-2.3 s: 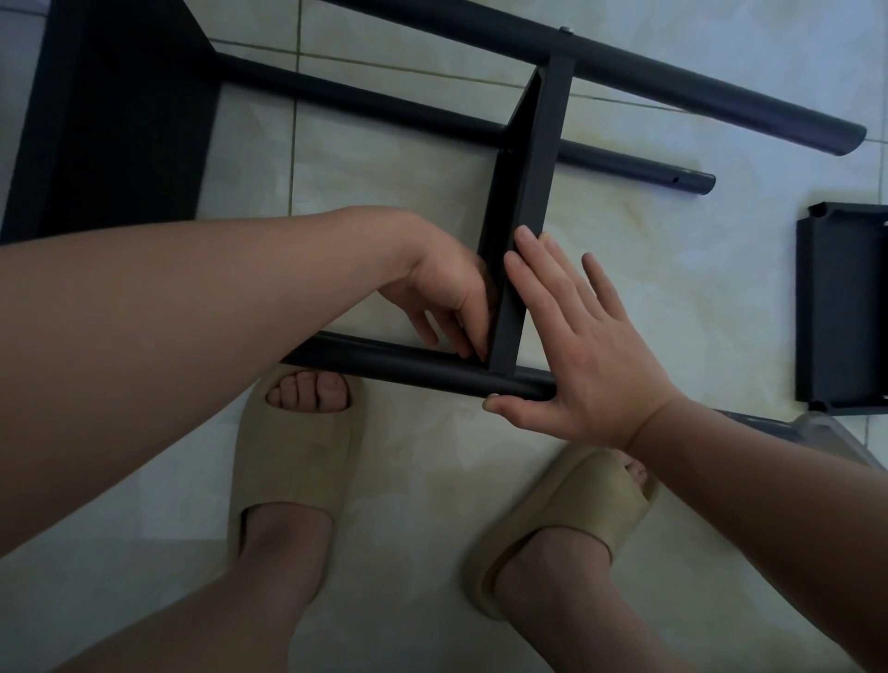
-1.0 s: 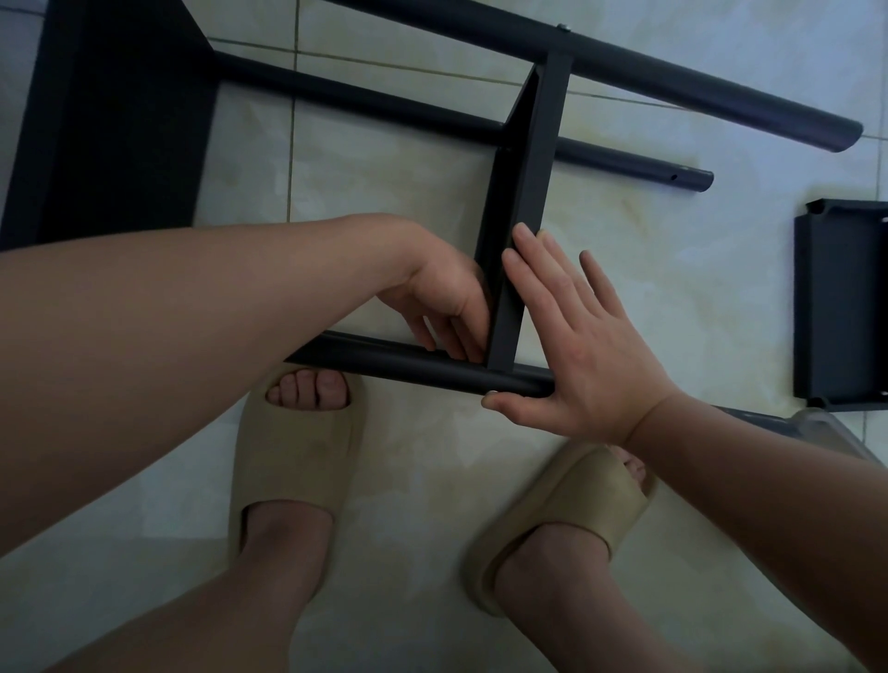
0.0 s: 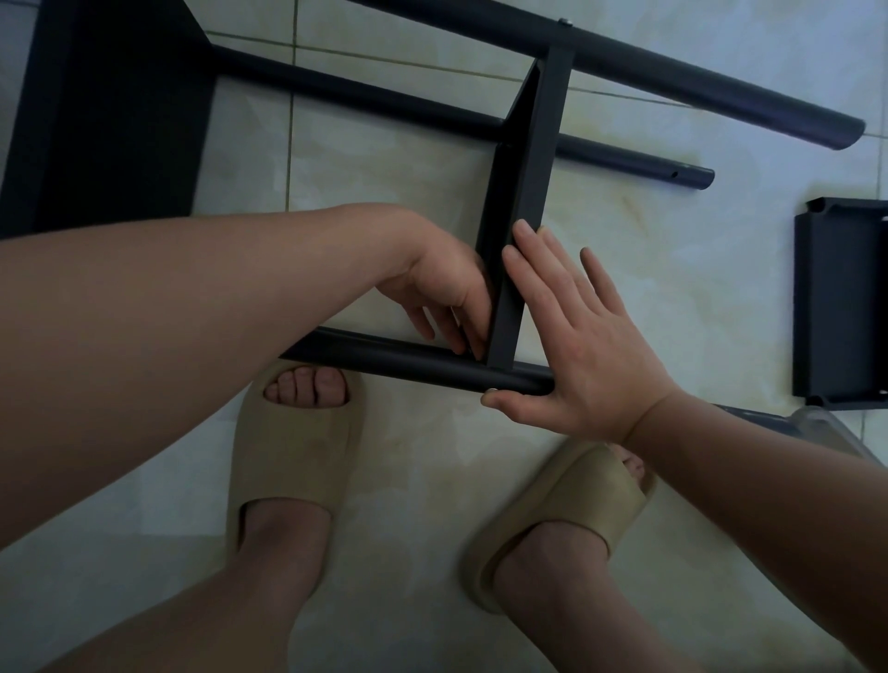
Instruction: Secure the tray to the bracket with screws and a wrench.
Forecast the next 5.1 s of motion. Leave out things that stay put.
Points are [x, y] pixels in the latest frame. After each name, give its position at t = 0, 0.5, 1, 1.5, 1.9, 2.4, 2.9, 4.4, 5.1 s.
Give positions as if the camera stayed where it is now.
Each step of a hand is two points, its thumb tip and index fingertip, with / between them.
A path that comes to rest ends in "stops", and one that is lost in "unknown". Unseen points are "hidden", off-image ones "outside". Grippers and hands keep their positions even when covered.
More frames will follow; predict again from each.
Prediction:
black metal rack frame with trays: [520, 194] [521, 195] [520, 195] [521, 195] [522, 195] [522, 194] [522, 195] [521, 196] [616, 221]
left hand: [486, 348]/[495, 352] [483, 338]/[496, 343] [481, 349]/[492, 356] [485, 350]/[492, 358] [474, 350]/[492, 354] [481, 350]/[491, 355] [482, 352]/[490, 358] [472, 320]/[478, 322] [505, 185]/[534, 194]
right hand: [481, 384]/[514, 247] [481, 384]/[514, 247] [481, 384]/[514, 247] [480, 383]/[513, 246] [478, 383]/[514, 247] [480, 384]/[512, 247] [480, 384]/[513, 246] [481, 388]/[508, 246] [705, 336]/[803, 119]

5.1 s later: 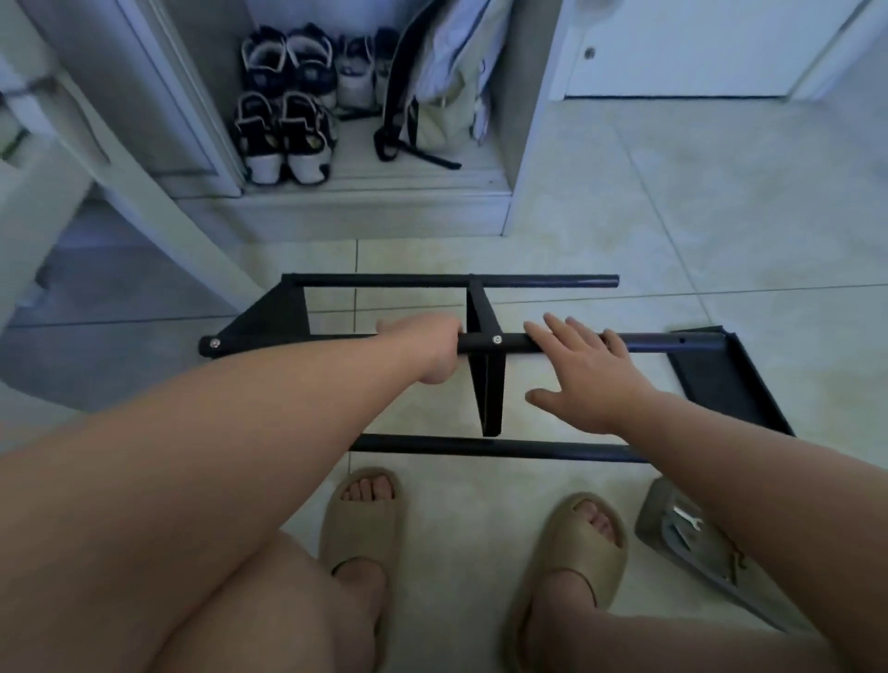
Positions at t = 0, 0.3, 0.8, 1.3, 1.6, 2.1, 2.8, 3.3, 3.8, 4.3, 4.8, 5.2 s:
black metal rack frame with trays: [486, 355] [483, 359] [470, 294] [469, 290] [471, 294] [472, 319] [469, 341] [467, 341] [466, 352] stops
left hand: [442, 350]/[454, 351] [411, 344]/[443, 314] [437, 257]/[431, 217] [454, 249]/[432, 219] [481, 276]/[465, 304] [484, 306]/[471, 318] [481, 333]/[467, 350] [477, 335]/[451, 346] [547, 360]/[530, 310] [711, 488]/[706, 434] [666, 524]/[645, 521] [668, 518]/[647, 518]
right hand: [524, 387]/[527, 317] [518, 355]/[532, 290] [491, 262]/[508, 217] [483, 253]/[500, 225] [492, 318]/[503, 287] [509, 344]/[510, 340] [516, 365]/[518, 354] [515, 356]/[521, 351] [672, 429]/[672, 360] [786, 554]/[776, 496] [691, 541]/[695, 532] [692, 531]/[694, 528]

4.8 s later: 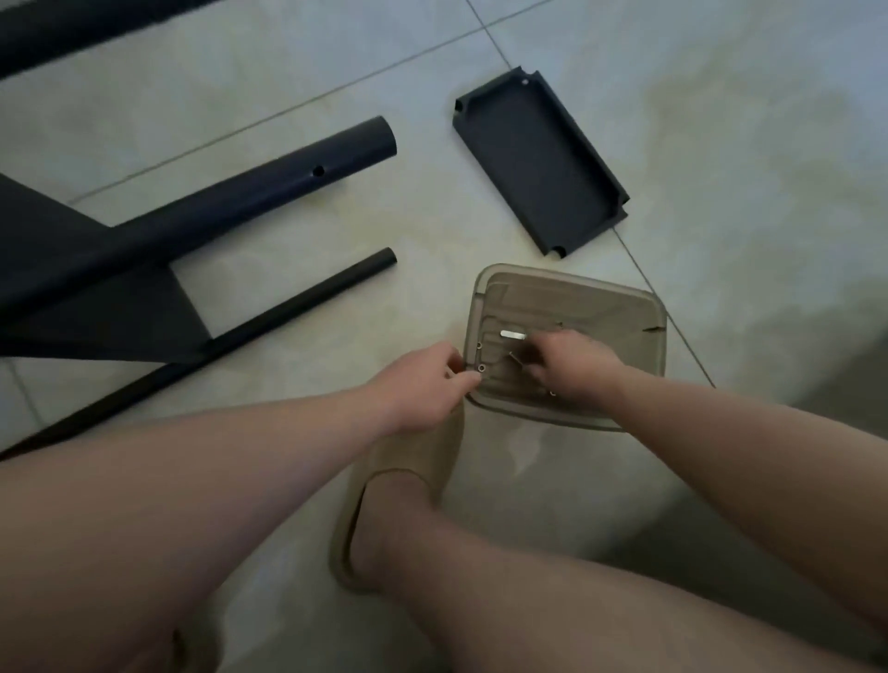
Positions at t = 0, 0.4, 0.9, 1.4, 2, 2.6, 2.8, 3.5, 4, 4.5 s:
black metal rack frame with trays: [97, 284] [97, 284] [97, 284] [97, 284] [83, 254] [96, 259] [98, 260] [100, 260] [105, 260] [108, 258]
silver screw: [516, 359] [517, 343] [472, 270] outside outside outside outside outside hidden hidden
left hand: [477, 374]/[460, 376] [474, 368]/[456, 375] [272, 384]/[258, 389] outside outside outside outside outside outside outside
right hand: [525, 365]/[531, 350] [524, 354]/[528, 348] [468, 297]/[465, 300] outside outside outside outside outside outside outside

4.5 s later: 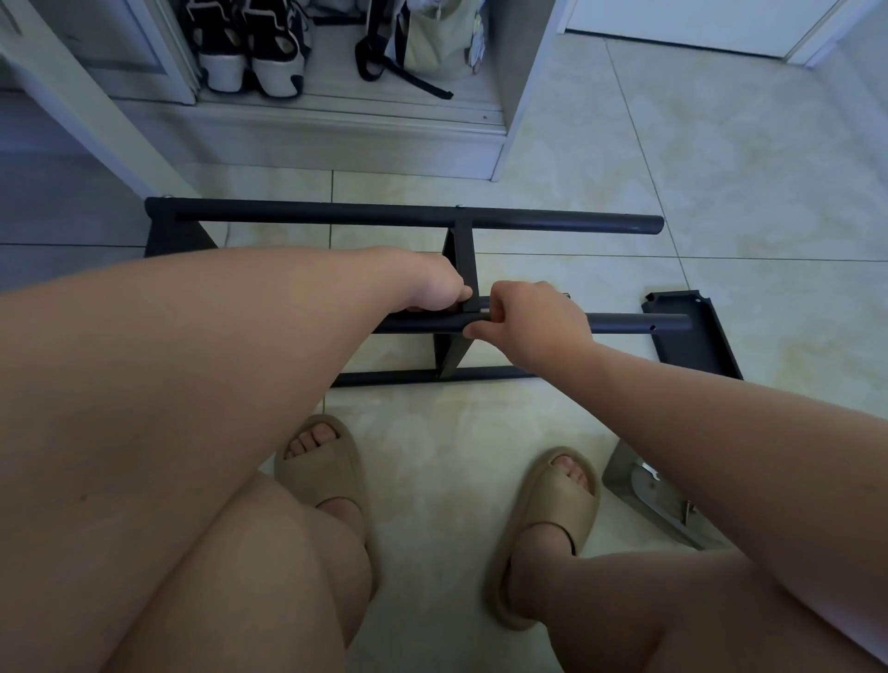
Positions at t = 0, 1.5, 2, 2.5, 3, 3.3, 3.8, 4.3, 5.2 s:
black metal rack frame with trays: [459, 304] [431, 312] stops
small metal nut: hidden hidden hidden [686, 476] [686, 476] [686, 476] [671, 470] stops
left hand: [464, 287]/[443, 305] [721, 443]/[730, 361] [688, 485]/[702, 439] [645, 460]/[634, 428] [650, 462]/[638, 448] [650, 461]/[639, 452] [649, 462]/[636, 451] stops
right hand: [467, 324]/[503, 324] [738, 444]/[773, 380] [722, 496]/[727, 458] [690, 503]/[684, 482] [706, 502]/[690, 493] [695, 494]/[689, 487] [671, 470]/[669, 471] stops

